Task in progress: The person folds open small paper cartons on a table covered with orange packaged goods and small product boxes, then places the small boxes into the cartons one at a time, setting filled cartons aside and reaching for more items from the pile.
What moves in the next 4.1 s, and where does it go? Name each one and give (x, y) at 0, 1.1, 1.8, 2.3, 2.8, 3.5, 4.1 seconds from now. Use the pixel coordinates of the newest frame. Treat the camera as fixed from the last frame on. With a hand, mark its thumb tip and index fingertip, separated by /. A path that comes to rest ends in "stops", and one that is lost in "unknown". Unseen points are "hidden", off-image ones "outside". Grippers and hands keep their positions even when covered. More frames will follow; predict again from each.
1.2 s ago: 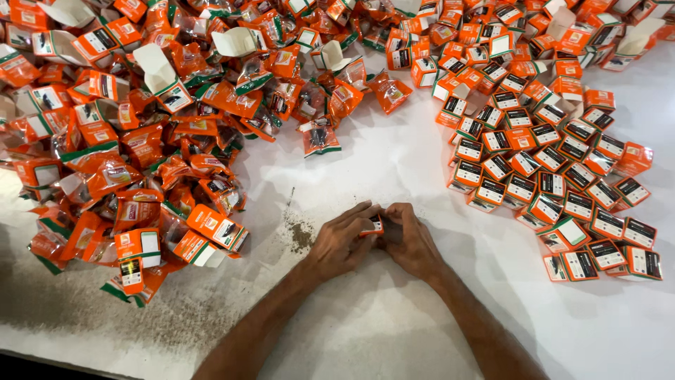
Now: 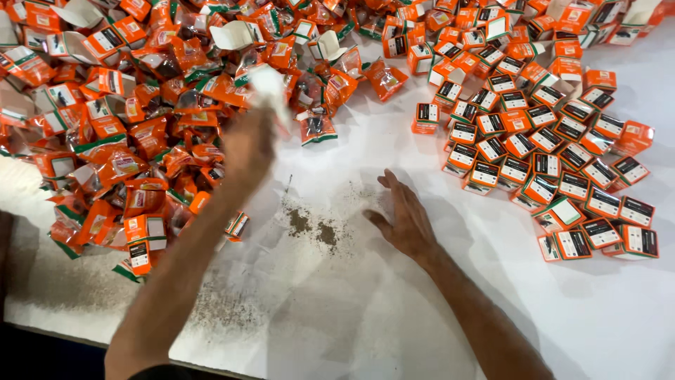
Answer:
small orange carton with white flap: (269, 93) (377, 195) (380, 208) (369, 201) (365, 201) (369, 200) (423, 159)
orange and clear plastic pouch: (316, 127) (368, 207) (370, 195) hidden hidden hidden hidden
left hand: (263, 131)/(272, 117) (362, 211)/(354, 214) (369, 197)/(362, 182) (372, 191)/(356, 192) (365, 190)/(359, 191) (366, 214)/(368, 205) (354, 202)/(356, 189)
right hand: (368, 216)/(393, 172) (386, 214)/(380, 186) (378, 217)/(380, 186) (375, 217)/(378, 183) (374, 219)/(373, 195) (373, 218)/(386, 189) (393, 195)/(429, 159)

